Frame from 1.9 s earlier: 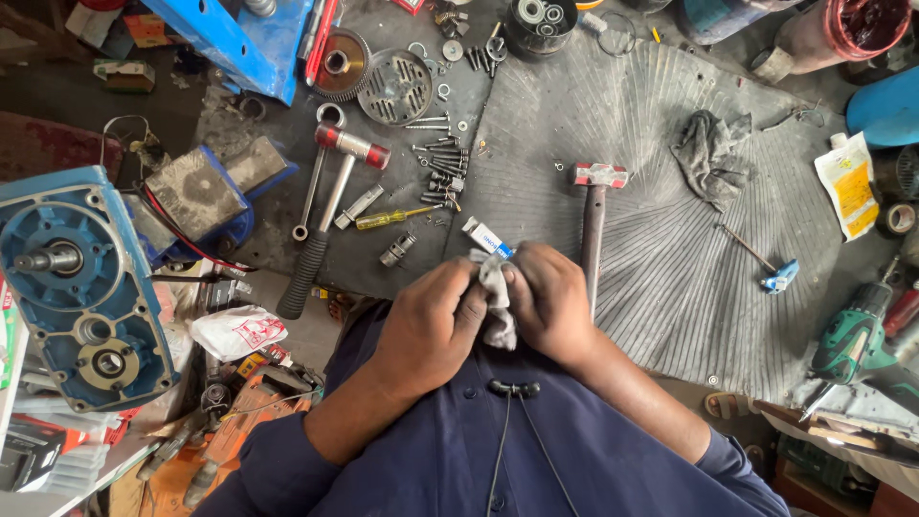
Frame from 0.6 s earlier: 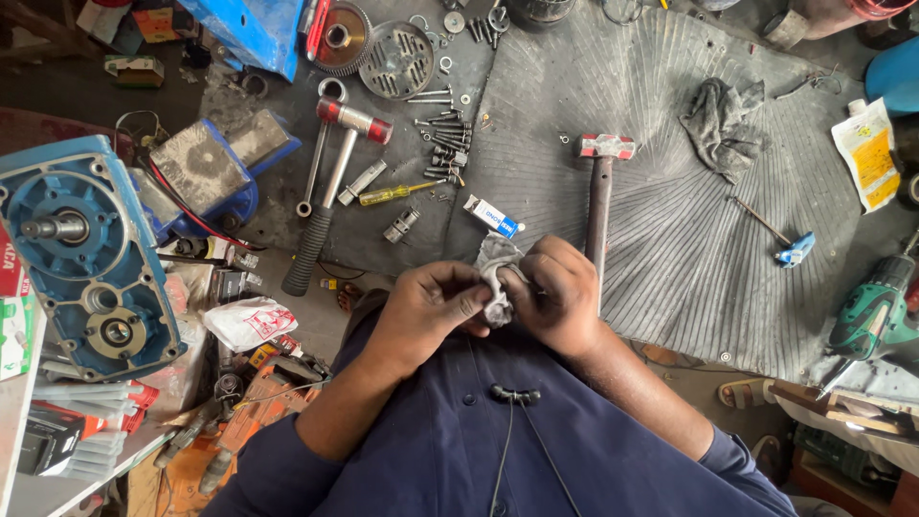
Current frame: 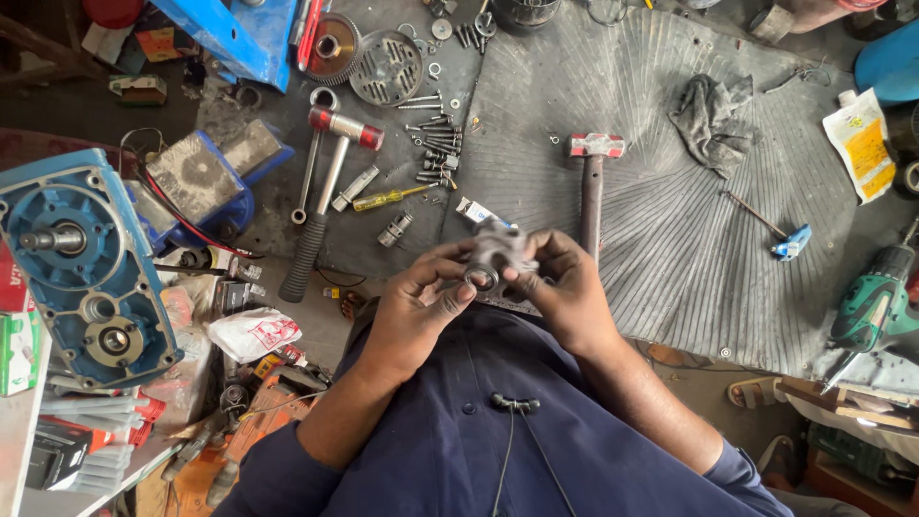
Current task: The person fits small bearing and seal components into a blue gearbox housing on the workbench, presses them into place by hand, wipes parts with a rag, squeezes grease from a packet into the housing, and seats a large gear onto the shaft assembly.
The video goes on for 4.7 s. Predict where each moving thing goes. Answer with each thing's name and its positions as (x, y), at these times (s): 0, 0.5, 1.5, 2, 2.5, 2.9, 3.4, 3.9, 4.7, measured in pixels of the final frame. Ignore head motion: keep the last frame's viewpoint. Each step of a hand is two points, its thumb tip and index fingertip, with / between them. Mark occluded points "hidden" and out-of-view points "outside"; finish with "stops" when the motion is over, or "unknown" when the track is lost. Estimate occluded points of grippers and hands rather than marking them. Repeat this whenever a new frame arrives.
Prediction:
light grey wiping rag: (503, 254) (514, 269) (549, 285) (531, 260) (509, 293) (514, 300) (527, 289) (509, 305) (559, 176)
steel ring sleeve: (481, 277) (472, 283) (521, 348) (494, 312) hidden hidden hidden hidden (303, 299)
left hand: (469, 290)/(476, 279) (458, 290)/(465, 281) (506, 333)/(517, 324) (487, 303)/(485, 289) (500, 315)/(494, 302) (514, 355)/(505, 317) (518, 343)/(517, 306) (505, 357)/(510, 317) (334, 313)/(349, 259)
right hand: (510, 270)/(518, 255) (566, 279)/(580, 262) (588, 270)/(616, 250) (566, 304)/(573, 264) (518, 303)/(547, 269) (524, 341)/(503, 273) (518, 313)/(552, 301) (510, 328)/(501, 302) (515, 224)/(521, 163)

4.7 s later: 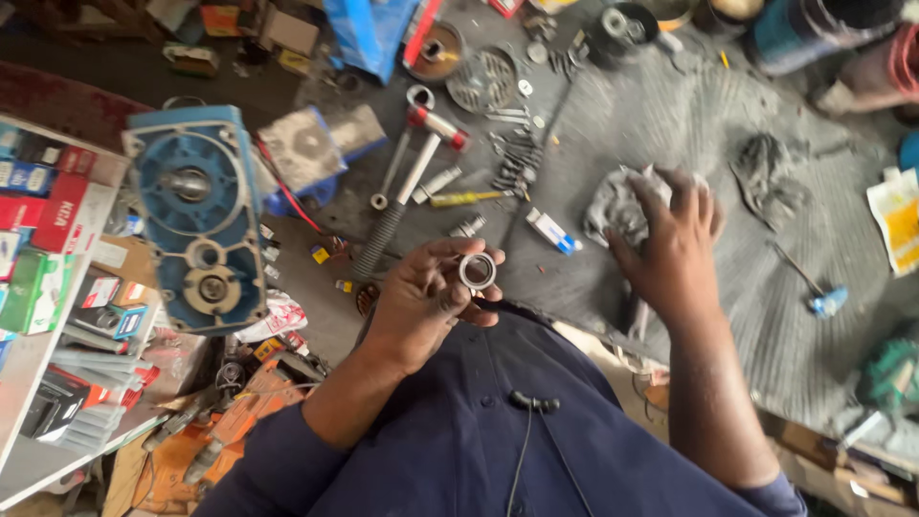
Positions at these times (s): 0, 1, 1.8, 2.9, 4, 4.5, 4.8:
light grey wiping rag: (626, 205) (707, 165) stops
steel ring sleeve: (477, 270) (212, 192) (212, 193) (168, 198) (168, 198) hidden hidden
black round cup of bearings: (622, 33) (622, 33) (622, 33) (622, 33) (647, 18) (637, 153) (651, 146)
large silver ball bearing: (615, 23) (615, 23) (615, 23) (615, 23) outside (639, 141) (644, 139)
left hand: (463, 291)/(477, 245) (85, 165)/outside (62, 181)/outside (375, 290)/(381, 207) (546, 218)/(541, 205) (592, 219)/(596, 198) (622, 192)/(627, 165)
right hand: (610, 240)/(630, 186) (163, 238)/(143, 204) (92, 184)/(69, 143) (380, 262)/(405, 224) (662, 23)/(675, 4) (642, 185)/(652, 166) (687, 157)/(693, 146)

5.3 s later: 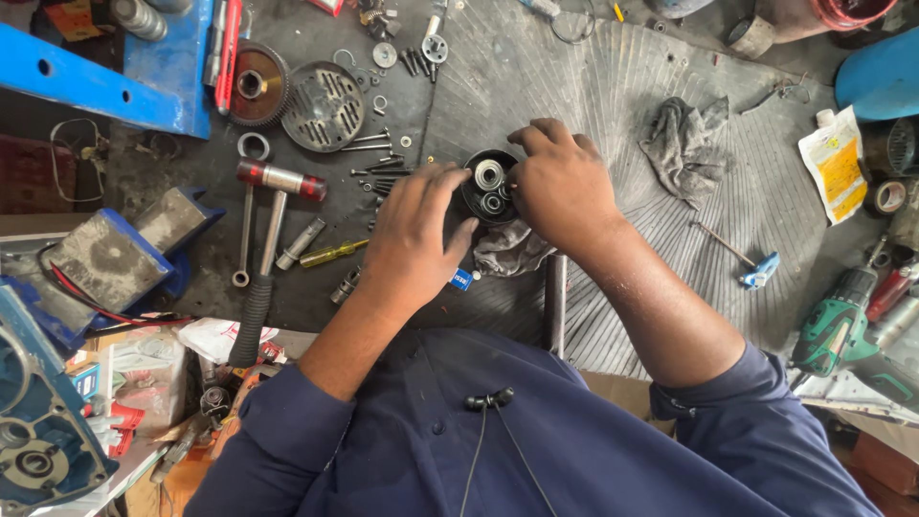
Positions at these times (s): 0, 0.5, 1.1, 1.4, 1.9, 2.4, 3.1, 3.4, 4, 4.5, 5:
black round cup of bearings: (491, 187) (487, 193) (487, 193) (493, 192) (503, 191) (509, 198) (506, 206) (506, 207) (498, 195) stops
large silver ball bearing: (488, 175) (488, 175) (490, 174) (489, 174) (562, 139) stops
tiny metal shaft key: hidden hidden hidden hidden hidden hidden hidden hidden hidden (460, 309) (410, 358)
left hand: (473, 225)/(462, 169) (435, 225)/(433, 196) (463, 240)/(436, 186) (505, 245)/(469, 133) (505, 242)/(492, 186) (507, 244)/(482, 217) (511, 248)/(479, 231) (501, 244)/(475, 235) (503, 252)/(472, 181) (451, 310)/(458, 309) (404, 357)/(409, 351)
right hand: (522, 191)/(515, 184) (505, 210)/(504, 196) (492, 194)/(518, 173) (487, 192)/(505, 176) (563, 156)/(580, 132) (523, 198)/(531, 194) (515, 212)/(529, 195) (511, 202)/(523, 197) (523, 191)/(528, 184) (469, 324)/(469, 310) (420, 378)/(411, 366)

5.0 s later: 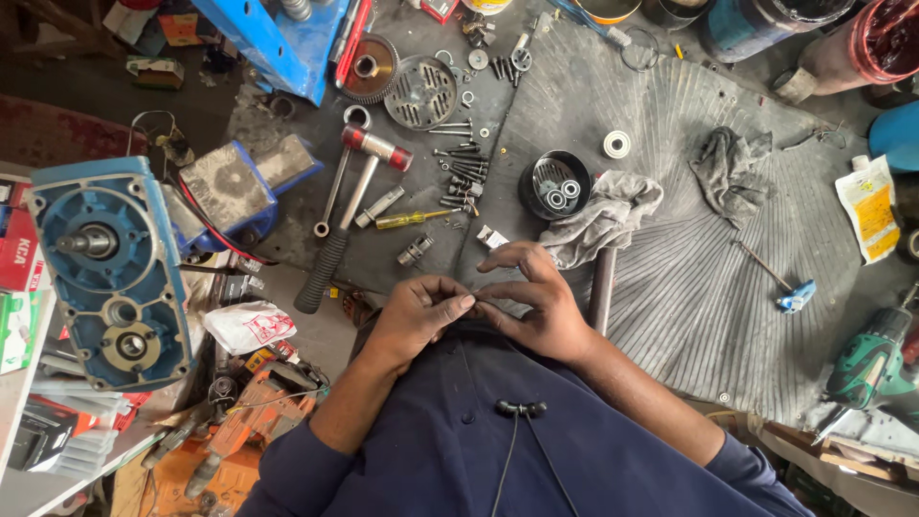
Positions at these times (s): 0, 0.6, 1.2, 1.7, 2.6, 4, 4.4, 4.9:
tiny metal shaft key: (474, 297) (466, 320) (325, 330) (65, 355) outside outside outside outside
left hand: (466, 299)/(468, 300) (381, 264)/(396, 271) (305, 341)/(325, 330) (66, 364)/(93, 361) outside outside outside outside
right hand: (484, 312)/(480, 295) (471, 334)/(471, 319) (332, 343)/(331, 327) (54, 375)/(37, 359) (14, 237)/outside (6, 245)/outside (19, 241)/outside (18, 237)/outside

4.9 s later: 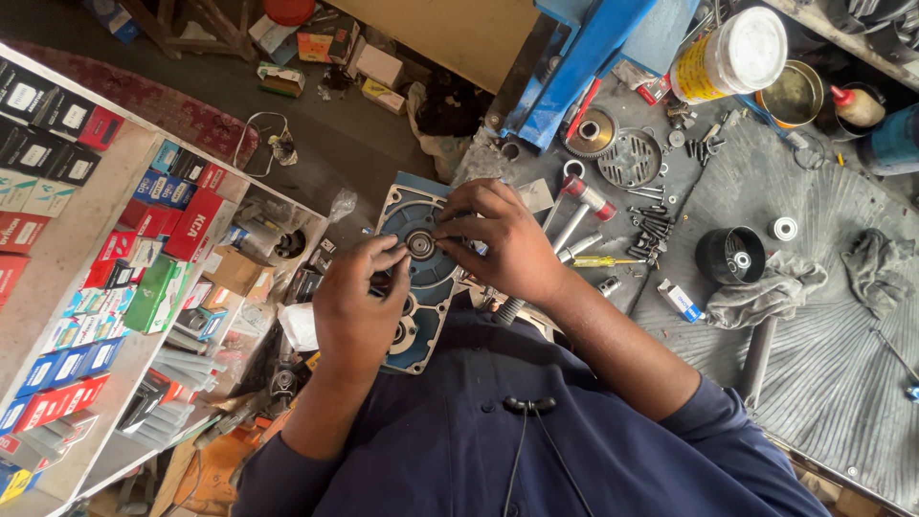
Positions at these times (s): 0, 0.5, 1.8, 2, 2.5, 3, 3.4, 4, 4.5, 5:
left hand: (405, 262)/(390, 240) (405, 259)/(390, 235) (379, 253)/(347, 217) (378, 252)/(349, 218) (377, 249)/(350, 214) (368, 253)/(346, 216) (369, 250)/(347, 218) (378, 252)/(355, 223) (380, 255)/(354, 215) (382, 251)/(373, 215)
right hand: (443, 249)/(439, 234) (444, 248)/(441, 234) (425, 250)/(415, 234) stops

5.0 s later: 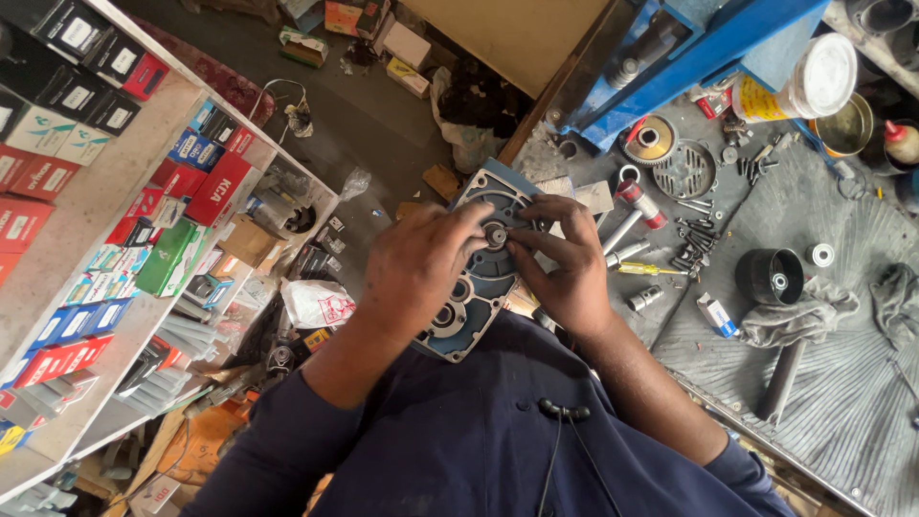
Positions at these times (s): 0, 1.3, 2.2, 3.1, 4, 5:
blue gearbox housing: (478, 266) (495, 277) (490, 278) (495, 278) stops
left hand: (482, 243)/(485, 205) (490, 240)/(502, 233) (474, 256)/(508, 247) (491, 239)/(490, 238) stops
right hand: (512, 249)/(511, 230) (598, 303)/(612, 292) (559, 326)/(565, 313) (549, 323)/(553, 312) stops

